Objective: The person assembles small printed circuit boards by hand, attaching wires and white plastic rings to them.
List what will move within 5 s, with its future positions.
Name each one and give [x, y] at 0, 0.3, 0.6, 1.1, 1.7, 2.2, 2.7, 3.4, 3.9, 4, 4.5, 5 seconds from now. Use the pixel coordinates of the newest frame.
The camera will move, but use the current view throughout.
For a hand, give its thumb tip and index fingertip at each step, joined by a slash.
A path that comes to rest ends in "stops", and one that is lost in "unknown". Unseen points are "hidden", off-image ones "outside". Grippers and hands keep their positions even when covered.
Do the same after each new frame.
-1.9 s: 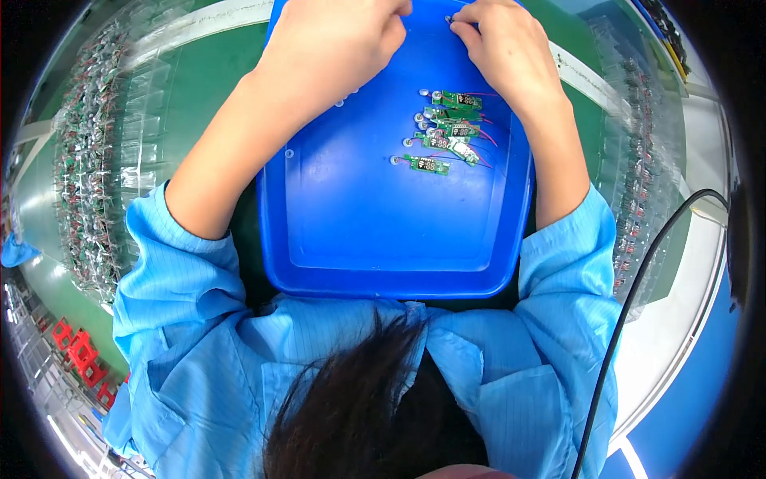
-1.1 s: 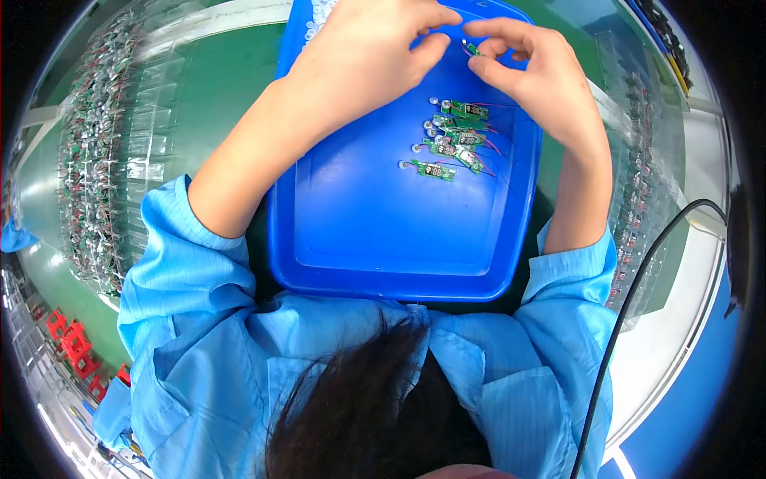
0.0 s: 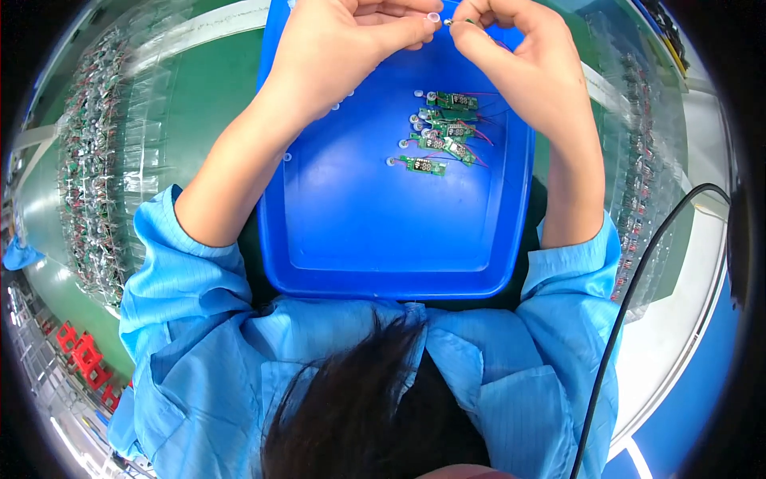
green circuit board with wires: [472, 26] [484, 39] [483, 41] [483, 40] [457, 15] [459, 40] [458, 84] hidden hidden hidden hidden hidden
bunch of circuit boards with white rings: [443, 132] [443, 132] [443, 132] [443, 132] [443, 132] [443, 132] [444, 127] [433, 109] [428, 98] [425, 100] [448, 151] [417, 126]
small white plastic ring: [433, 18] [441, 24] [447, 20] [444, 18] [440, 17] [432, 46] [425, 72] hidden hidden hidden hidden hidden
left hand: [420, 30]/[426, 15] [424, 32]/[432, 19] [431, 30]/[444, 20] [438, 30]/[443, 19] [414, 33]/[421, 27] [451, 51]/[453, 53] [400, 153]/[429, 69] [385, 134]/[449, 51] [385, 123]/[434, 62] [383, 120]/[425, 67] [413, 140]/[409, 128] [375, 130]/[383, 108]
right hand: [460, 34]/[471, 39] [455, 33]/[466, 31] [444, 37]/[472, 37] [467, 38]/[475, 31] [454, 28]/[456, 22] [459, 59]/[460, 44] [455, 123]/[444, 65] [449, 106]/[456, 50] [429, 111]/[455, 75] [429, 115]/[453, 81] [526, 13]/[520, 13] [527, 27]/[522, 26]

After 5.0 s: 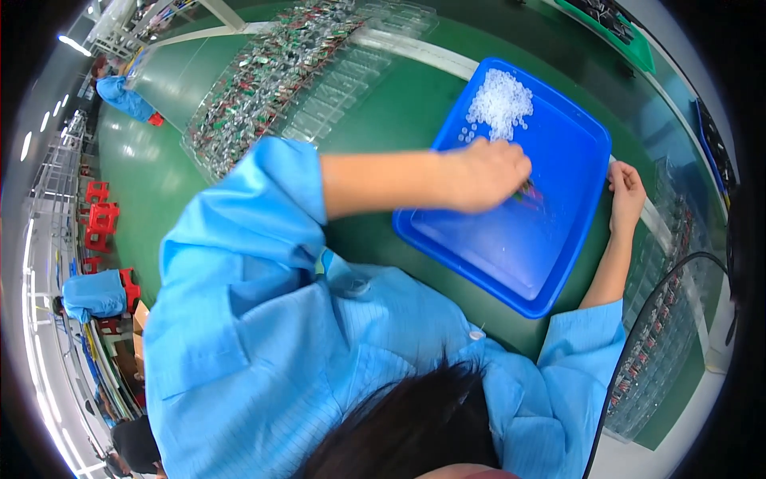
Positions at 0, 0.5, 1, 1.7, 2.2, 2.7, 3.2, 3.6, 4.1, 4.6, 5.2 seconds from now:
bunch of circuit boards with white rings: [524, 188] [357, 22] [354, 25] [350, 25] [351, 27] hidden hidden hidden hidden hidden hidden
bunch of green circuit boards with wires: hidden hidden hidden hidden hidden [591, 410] [591, 410] [591, 410] [585, 406] [602, 409] [563, 214]
left hand: [499, 179]/[508, 169] [345, 19]/[363, 7] [340, 29]/[363, 14] [343, 23]/[348, 18] [338, 23]/[347, 20] [329, 12]/[344, 6] [465, 75]/[485, 74] [514, 173]/[527, 176] [519, 175]/[530, 178] [516, 174]/[527, 175] [554, 224]/[548, 222]
right hand: [614, 162]/[611, 161] [626, 187]/[623, 186] [626, 184]/[624, 184] [626, 182]/[623, 182] [627, 185]/[624, 184] [674, 398]/[673, 396] [585, 401]/[591, 393] [572, 402]/[580, 394] [580, 422]/[579, 396] [595, 416]/[601, 403] [570, 223]/[571, 203]

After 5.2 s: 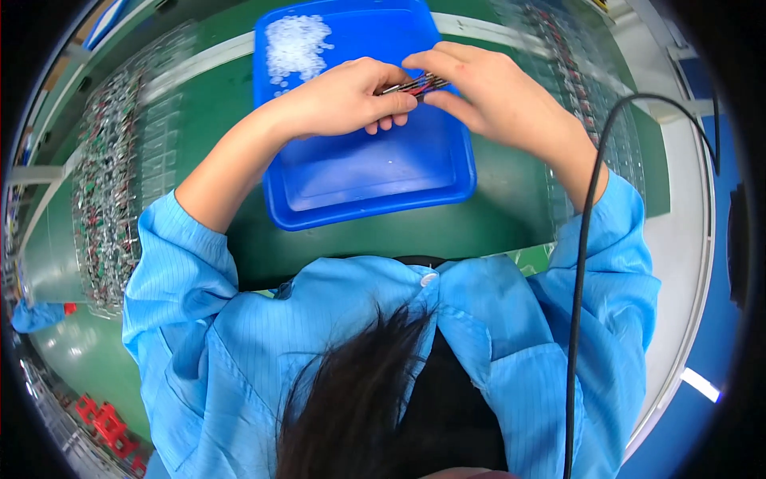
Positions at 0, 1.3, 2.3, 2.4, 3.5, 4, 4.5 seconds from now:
bunch of green circuit boards with wires: [413, 87] [389, 21] [386, 54] [384, 54] [357, 16] stops
green circuit board with wires: hidden hidden hidden hidden [385, 54] [388, 37] [367, 31]
left hand: [417, 104]/[412, 107] [384, 21]/[396, 11] [392, 74]/[391, 28] [393, 76]/[391, 27] [331, 22]/[330, 18] [349, 38]/[355, 36] [342, 35]/[347, 41]
right hand: [430, 92]/[417, 74] [398, 5]/outside [412, 20]/[409, 10] [407, 28]/[404, 19] [381, 61]/[375, 49] [372, 30]/[372, 42] [360, 35]/[361, 25]

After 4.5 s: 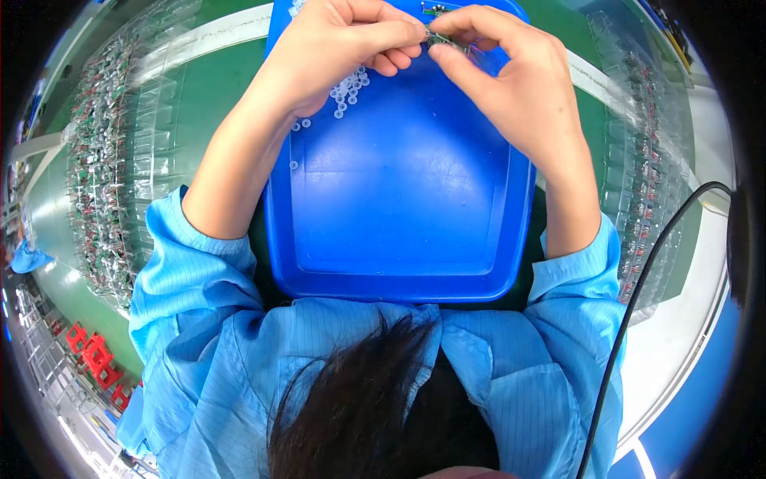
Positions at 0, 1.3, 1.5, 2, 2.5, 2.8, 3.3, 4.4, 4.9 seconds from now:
green circuit board with wires: [449, 43] [493, 59] [478, 53] [481, 47] [469, 33] [454, 58] [438, 153] [442, 159] [442, 159]
small white plastic ring: hidden [447, 31] [440, 31] [448, 27] [446, 24] [432, 80] [411, 162] stops
left hand: [410, 37]/[415, 45] [429, 28]/[445, 27] [427, 32]/[444, 32] [432, 38]/[440, 26] [433, 35]/[441, 19] [431, 31]/[443, 34] [391, 52]/[391, 39] [409, 30]/[418, 33] [419, 33]/[424, 43]
right hand: [438, 51]/[443, 34] [468, 43]/[487, 41] [460, 43]/[474, 41] [461, 39]/[471, 33] [456, 32]/[457, 22] [444, 41]/[451, 41] [432, 139]/[435, 127] [463, 33]/[471, 26] [449, 46]/[451, 33]

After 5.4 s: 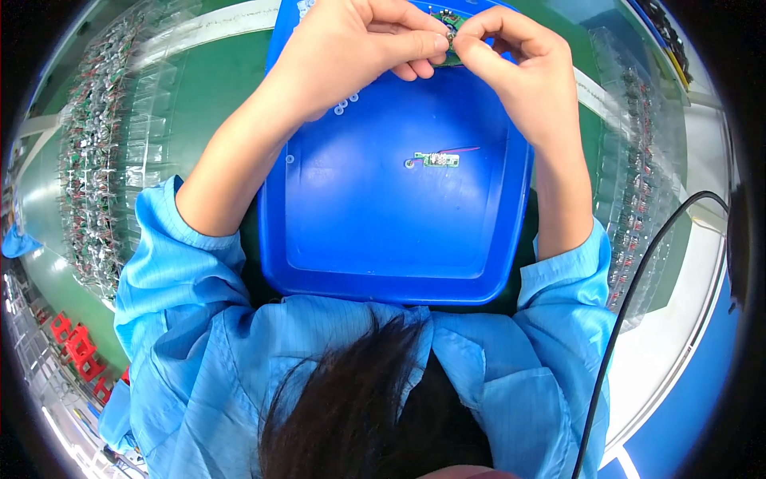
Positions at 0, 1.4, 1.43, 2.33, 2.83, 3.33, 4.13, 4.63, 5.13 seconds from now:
green circuit board with wires: [469, 43] [493, 54] [502, 56] [498, 60] [465, 33] [454, 37] [448, 150] stops
green circuit board with wires: hidden hidden hidden hidden hidden hidden [437, 40] [465, 46] [454, 37]
small white plastic ring: hidden [438, 25] [445, 26] [459, 37] [441, 22] [440, 37] [426, 150] stops
left hand: [432, 47]/[436, 51] [419, 25]/[435, 29] [420, 26]/[435, 29] [440, 41]/[448, 28] [422, 37]/[437, 30] [430, 17]/outside [380, 47]/[370, 43] [427, 42]/[432, 47] [429, 45]/[426, 47]
right hand: [453, 48]/[459, 55] [453, 44]/[467, 38] [449, 42]/[462, 36] [470, 48]/[494, 50] [444, 44]/[456, 40] [458, 55]/[463, 50] [446, 48]/[448, 38] [446, 41]/[451, 25] [476, 42]/[475, 37]

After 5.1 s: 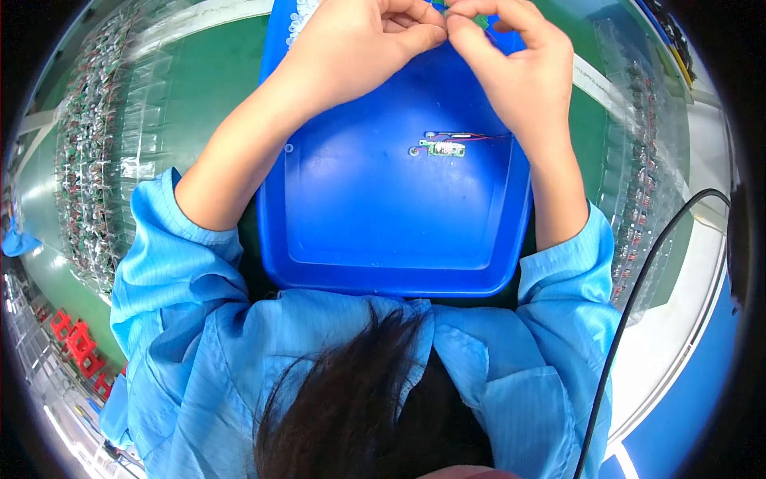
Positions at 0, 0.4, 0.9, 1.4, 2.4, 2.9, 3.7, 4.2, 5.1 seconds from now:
green circuit board with wires: [460, 22] [456, 33] [466, 49] [502, 45] [503, 41] [500, 40] [500, 41] [457, 137] [456, 144]
small white plastic ring: hidden hidden hidden hidden [453, 21] [455, 17] [457, 41] [431, 137] [424, 138]
left hand: [434, 31]/[430, 33] [419, 20]/[423, 21] [438, 51]/[436, 46] [441, 45]/[449, 42] [439, 37]/[468, 28] [440, 48]/[459, 31] [449, 45]/[463, 37] [389, 17]/[392, 17] [416, 30]/[424, 24]
right hand: [484, 25]/[483, 21] [526, 15]/[516, 14] [454, 56]/[450, 52] [468, 30]/[473, 31] [477, 45]/[498, 42] [462, 31]/[485, 31] [470, 46]/[480, 39] [450, 129]/[453, 120] [464, 23]/[467, 9]

